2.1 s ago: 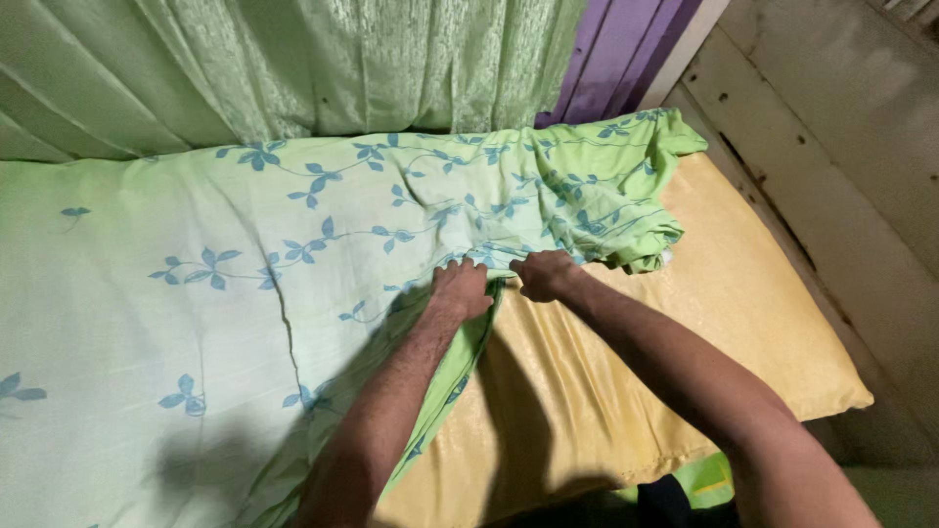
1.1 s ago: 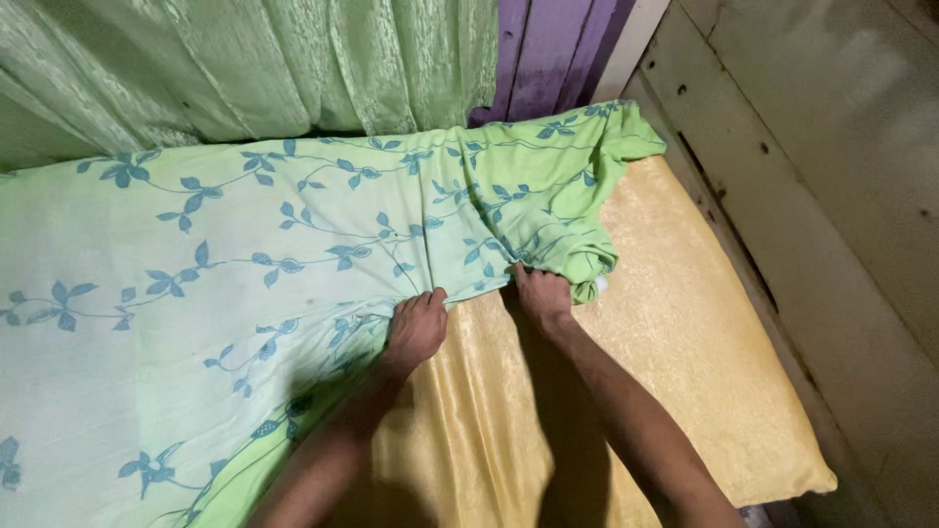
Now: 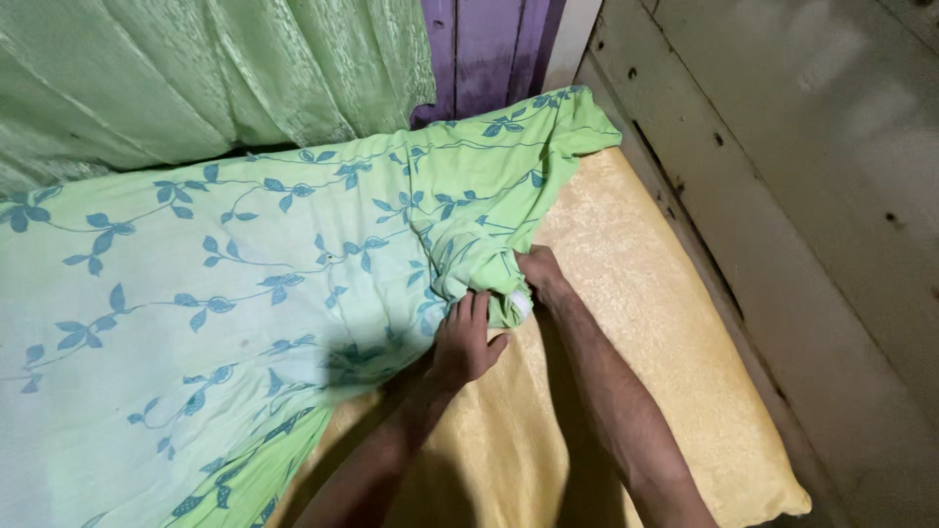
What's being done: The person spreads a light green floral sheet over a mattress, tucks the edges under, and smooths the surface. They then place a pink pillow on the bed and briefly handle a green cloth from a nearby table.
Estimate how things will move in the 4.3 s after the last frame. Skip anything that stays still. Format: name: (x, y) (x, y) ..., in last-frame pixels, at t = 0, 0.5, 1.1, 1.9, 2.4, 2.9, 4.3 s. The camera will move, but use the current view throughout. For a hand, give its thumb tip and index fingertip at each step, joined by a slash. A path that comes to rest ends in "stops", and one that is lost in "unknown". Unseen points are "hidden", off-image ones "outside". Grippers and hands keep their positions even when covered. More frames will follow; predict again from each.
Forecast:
light green floral sheet: (249, 293) (261, 289) (280, 300) (307, 287) (340, 295) (368, 297) (424, 302)
left hand: (506, 339)/(486, 287) (519, 323)/(518, 299) (612, 456)/(580, 442) (530, 368)/(541, 341) (639, 485)/(626, 457) (597, 372)/(606, 330) (617, 279)/(639, 261)
right hand: (503, 246)/(504, 256) (590, 217)/(561, 199) (668, 252)/(684, 236) (605, 289)/(603, 291) (703, 291)/(706, 270) (670, 307)/(678, 265) (640, 270)/(662, 261)

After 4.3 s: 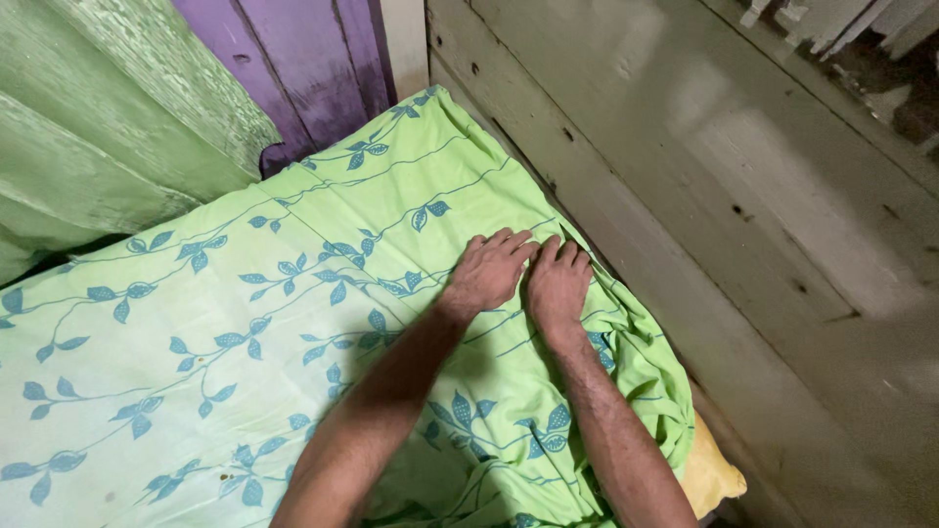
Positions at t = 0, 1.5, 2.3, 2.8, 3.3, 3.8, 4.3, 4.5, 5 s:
light green floral sheet: (330, 352) (221, 400) (304, 291) (346, 255) (350, 263) (355, 268) (347, 251) (354, 248) (341, 252)
left hand: (517, 270)/(533, 247) (418, 290)/(429, 281) (448, 192)/(465, 178) (471, 178)/(478, 145) (470, 162)/(479, 144) (482, 153)/(487, 144) (496, 132)/(494, 142) (514, 138)/(505, 131) (503, 134)/(491, 137)
right hand: (537, 256)/(555, 241) (521, 287)/(536, 261) (523, 203)/(532, 185) (496, 199)/(518, 177) (496, 199)/(531, 202) (489, 197)/(521, 197) (459, 195)/(487, 196) (454, 194)/(481, 195) (469, 176)/(496, 195)

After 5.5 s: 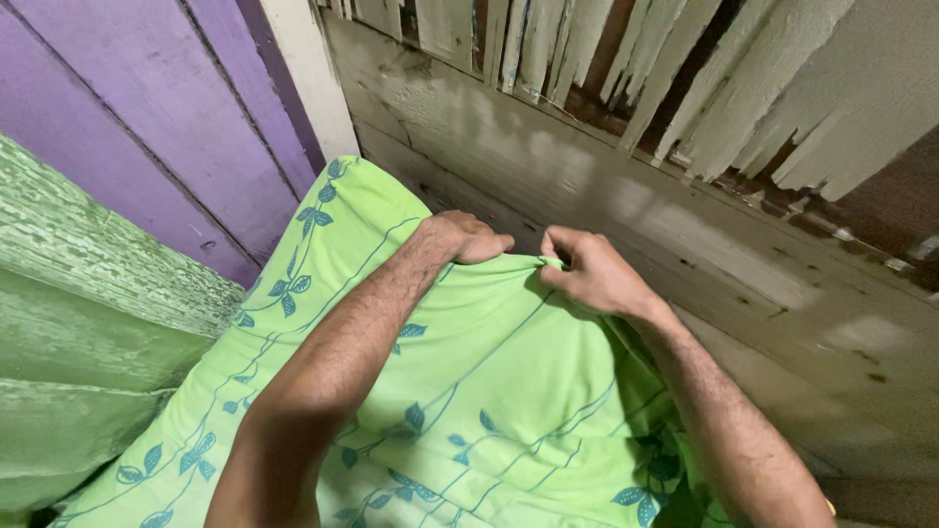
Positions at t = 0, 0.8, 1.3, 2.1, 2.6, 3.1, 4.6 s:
light green floral sheet: (403, 403) (388, 405) (393, 411) (385, 401) (399, 415) (410, 424) (404, 393)
left hand: (507, 242)/(485, 245) (452, 255)/(454, 250) (478, 235)/(492, 211) (437, 171)/(438, 159) (515, 279)/(508, 273) (519, 285)/(504, 285) (562, 293)/(556, 287)
right hand: (542, 271)/(560, 265) (526, 307)/(546, 316) (536, 318)/(555, 326) (527, 331)/(545, 338) (535, 316)/(550, 321) (596, 358)/(589, 347) (614, 327)/(627, 319)

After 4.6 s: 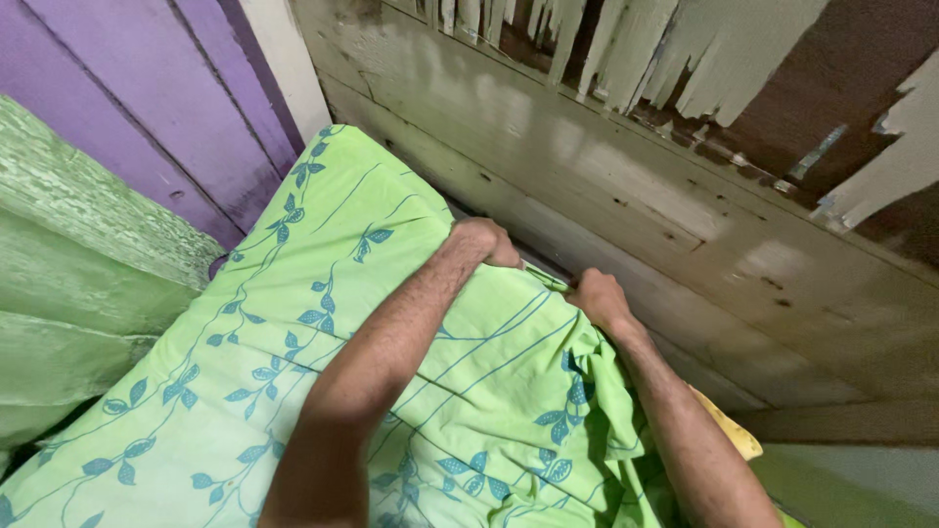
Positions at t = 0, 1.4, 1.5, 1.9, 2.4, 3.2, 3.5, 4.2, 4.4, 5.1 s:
light green floral sheet: (352, 367) (395, 334) (399, 334) (421, 339) (417, 355) (394, 346) (394, 345) (399, 348) (413, 343) (415, 346)
left hand: (508, 264)/(503, 258) (589, 287)/(568, 274) (590, 283)/(568, 270) (589, 275)/(568, 269) (596, 298)/(570, 280) (607, 324)/(594, 317) (594, 319)/(586, 313) (590, 314)/(583, 308) (614, 316)/(600, 308) (640, 331)/(613, 321)
right hand: (561, 296)/(575, 288) (625, 284)/(615, 295) (632, 316)/(624, 316) (701, 335)/(712, 360) (679, 336)/(657, 358) (667, 370)/(645, 383) (686, 379)/(679, 381) (685, 365)/(687, 351) (658, 345)/(654, 335) (666, 398)/(673, 366)

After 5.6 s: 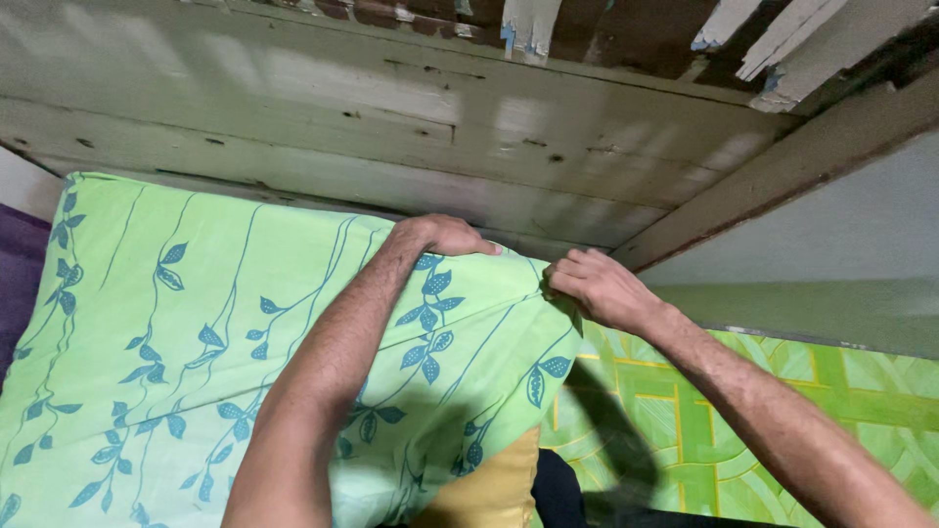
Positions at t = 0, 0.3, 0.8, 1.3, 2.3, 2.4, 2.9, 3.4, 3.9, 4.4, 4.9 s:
light green floral sheet: (271, 359) (271, 362) (257, 362) (250, 355) (192, 495) outside outside outside outside outside outside
left hand: (496, 252)/(472, 246) (499, 250)/(480, 245) (502, 236)/(483, 236) (479, 259)/(468, 221) (333, 310)/(323, 290) (305, 336)/(291, 321) (268, 480)/(246, 470) outside outside outside outside
right hand: (564, 295)/(557, 288) (535, 302)/(555, 310) (535, 266)/(534, 237) (507, 265)/(520, 245) (355, 318)/(339, 294) (339, 343)/(309, 319) (290, 440)/(251, 424) outside/(250, 518) outside (345, 518)/(317, 521) (367, 497)/(327, 504)

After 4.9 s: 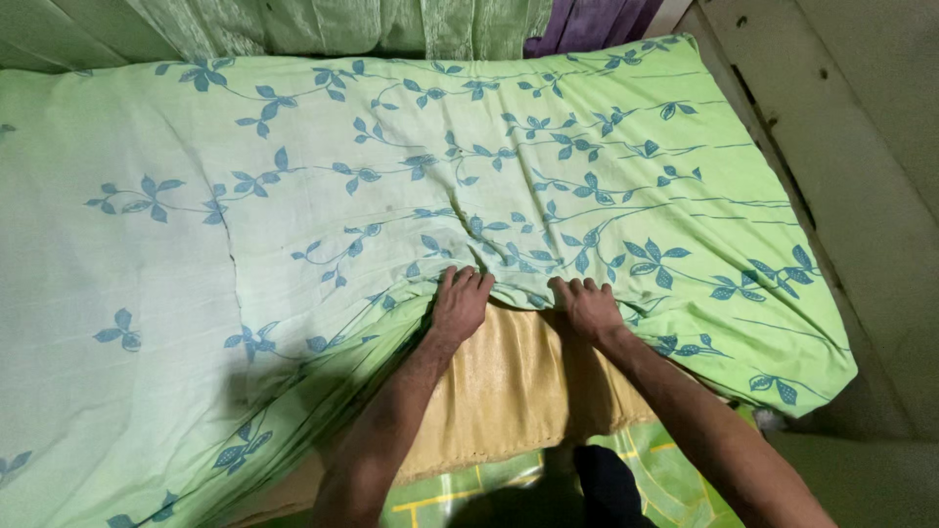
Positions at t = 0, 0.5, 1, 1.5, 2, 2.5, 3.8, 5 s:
light green floral sheet: (374, 213) (364, 222) (376, 230) (413, 214) (448, 216) (472, 222) (487, 254) (534, 257)
left hand: (483, 290)/(486, 279) (452, 335)/(463, 327) (456, 347)/(472, 337) (511, 396)/(529, 393) (546, 344)/(569, 311) (580, 322)/(582, 303) (638, 500)/(621, 447) (674, 419)/(682, 417)
right hand: (576, 304)/(558, 276) (584, 316)/(565, 287) (608, 382)/(595, 352) (639, 415)/(633, 383) (644, 353)/(654, 324) (680, 327)/(678, 314) (708, 482)/(695, 445) (786, 405)/(778, 407)

